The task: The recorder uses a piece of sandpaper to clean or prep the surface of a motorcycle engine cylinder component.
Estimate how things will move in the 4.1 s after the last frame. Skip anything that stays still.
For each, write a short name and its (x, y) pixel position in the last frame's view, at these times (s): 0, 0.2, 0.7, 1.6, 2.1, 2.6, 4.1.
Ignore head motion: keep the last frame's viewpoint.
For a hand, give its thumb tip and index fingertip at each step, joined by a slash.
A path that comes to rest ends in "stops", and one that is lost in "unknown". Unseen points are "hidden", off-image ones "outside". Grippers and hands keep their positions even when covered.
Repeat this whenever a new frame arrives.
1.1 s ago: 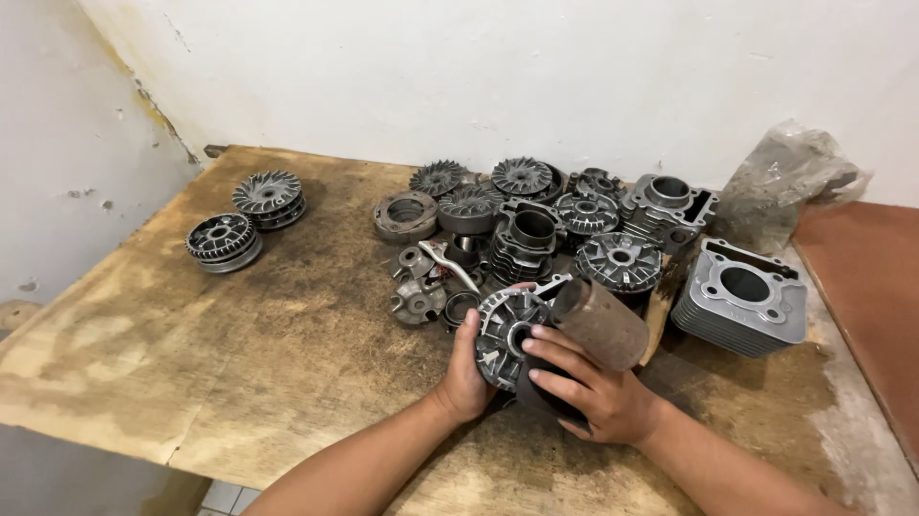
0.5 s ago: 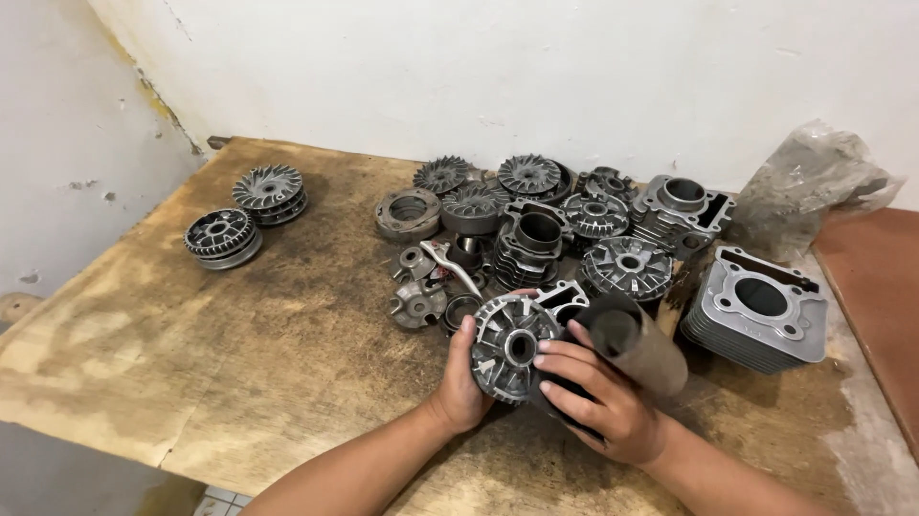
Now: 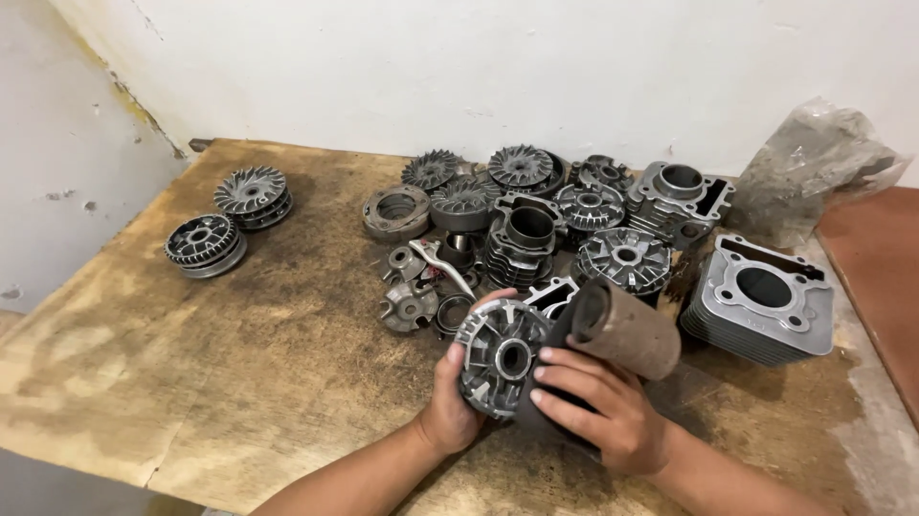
curled sheet of sandpaper: (603, 351) (586, 367) (603, 365) (609, 355) (596, 361) stops
right hand: (549, 419)/(535, 393) (551, 439)/(528, 416) (537, 415)/(534, 399) (554, 418)/(543, 404) (547, 430)/(536, 413) (550, 430)/(534, 413) (558, 419)/(529, 402)

